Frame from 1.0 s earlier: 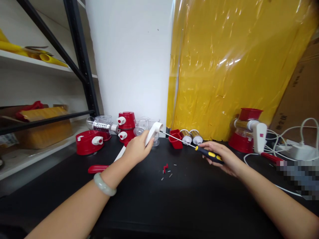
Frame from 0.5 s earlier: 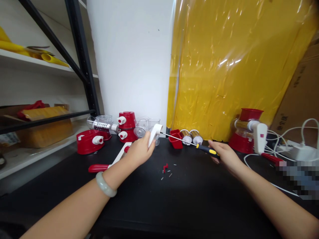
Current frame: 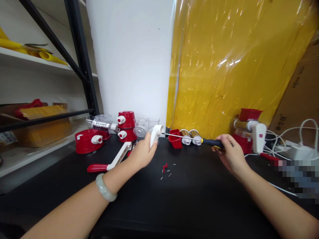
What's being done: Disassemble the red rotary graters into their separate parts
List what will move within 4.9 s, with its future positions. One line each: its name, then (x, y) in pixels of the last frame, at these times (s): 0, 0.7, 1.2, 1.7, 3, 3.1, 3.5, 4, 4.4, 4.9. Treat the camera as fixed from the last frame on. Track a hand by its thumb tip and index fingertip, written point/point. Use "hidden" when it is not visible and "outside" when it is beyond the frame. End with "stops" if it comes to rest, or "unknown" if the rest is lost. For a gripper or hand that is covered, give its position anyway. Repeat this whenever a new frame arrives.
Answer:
long screwdriver with black and yellow handle: (202, 141) (195, 141) (195, 138) (194, 139) (197, 141) (198, 142) (196, 140) stops
right hand: (220, 135)/(218, 141) (220, 135)/(210, 140) (210, 142)/(213, 136) (211, 141)/(213, 134) (221, 136)/(216, 136) (226, 133)/(214, 137) (215, 139)/(216, 135) (217, 138)/(218, 134) (213, 140)/(213, 134) (213, 139)/(214, 134)

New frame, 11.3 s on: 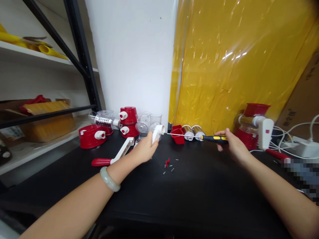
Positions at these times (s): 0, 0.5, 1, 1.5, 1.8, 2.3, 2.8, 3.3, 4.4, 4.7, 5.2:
long screwdriver with black and yellow handle: (202, 137) (202, 138) (203, 138) (202, 138) (202, 137) (203, 137) (205, 138) (208, 141) (205, 147) (206, 147) (212, 139)
white plastic crank housing: (157, 133) (157, 132) (157, 132) (157, 132) (157, 132) (157, 132) (160, 135) (165, 142) (171, 144) (171, 146) (167, 137)
left hand: (158, 140)/(154, 140) (158, 140)/(154, 140) (158, 140)/(154, 140) (158, 140)/(154, 140) (158, 139)/(154, 140) (158, 139)/(154, 140) (160, 142)/(156, 140) (163, 150)/(159, 146) (169, 158)/(170, 150) (167, 159)/(168, 151) (168, 146)/(164, 147)
right hand: (223, 130)/(216, 135) (220, 131)/(215, 136) (220, 131)/(216, 137) (219, 131)/(215, 138) (217, 136)/(218, 133) (216, 136)/(217, 135) (217, 134)/(221, 142) (222, 137)/(225, 142) (218, 139)/(218, 143) (220, 139)/(219, 142) (225, 134)/(225, 137)

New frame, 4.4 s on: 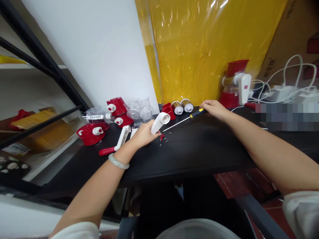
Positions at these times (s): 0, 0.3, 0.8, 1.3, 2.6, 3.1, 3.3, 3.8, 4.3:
long screwdriver with black and yellow handle: (190, 117) (192, 116) (194, 108) (189, 106) (187, 109) (187, 109) (187, 110) (186, 106) (184, 107)
white plastic crank housing: (159, 122) (160, 124) (155, 117) (147, 117) (142, 118) (140, 118) (141, 119) (142, 117) (143, 117)
left hand: (160, 134)/(160, 127) (159, 135)/(158, 129) (156, 125)/(154, 126) (154, 121)/(150, 121) (152, 120)/(148, 121) (153, 119)/(150, 119) (153, 119)/(150, 119) (149, 119)/(141, 114) (146, 122)/(142, 116)
right hand: (200, 107)/(201, 110) (201, 107)/(201, 109) (205, 101)/(205, 104) (203, 98)/(202, 102) (201, 99)/(200, 104) (202, 99)/(201, 104) (202, 99)/(201, 104) (200, 99)/(202, 97) (201, 97)/(199, 104)

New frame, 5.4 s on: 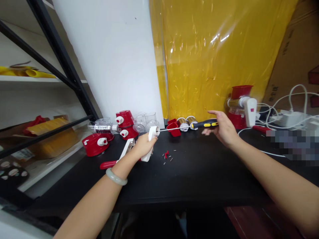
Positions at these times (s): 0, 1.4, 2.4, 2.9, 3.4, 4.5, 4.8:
right hand: (216, 114)/(207, 115) (203, 125)/(205, 119) (218, 123)/(219, 124) (205, 119)/(210, 130) (205, 122)/(207, 120) (213, 115)/(208, 125) (205, 125)/(206, 125)

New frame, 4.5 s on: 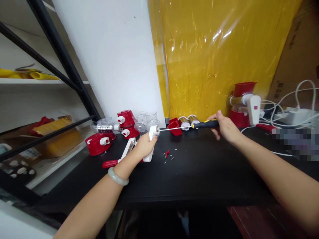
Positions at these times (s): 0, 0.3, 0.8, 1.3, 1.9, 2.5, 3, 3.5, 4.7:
right hand: (214, 114)/(209, 123) (205, 123)/(207, 124) (208, 118)/(209, 125) (210, 119)/(208, 125) (209, 118)/(211, 128) (207, 119)/(211, 128) (207, 120)/(207, 129) (210, 118)/(209, 129) (211, 116)/(208, 121)

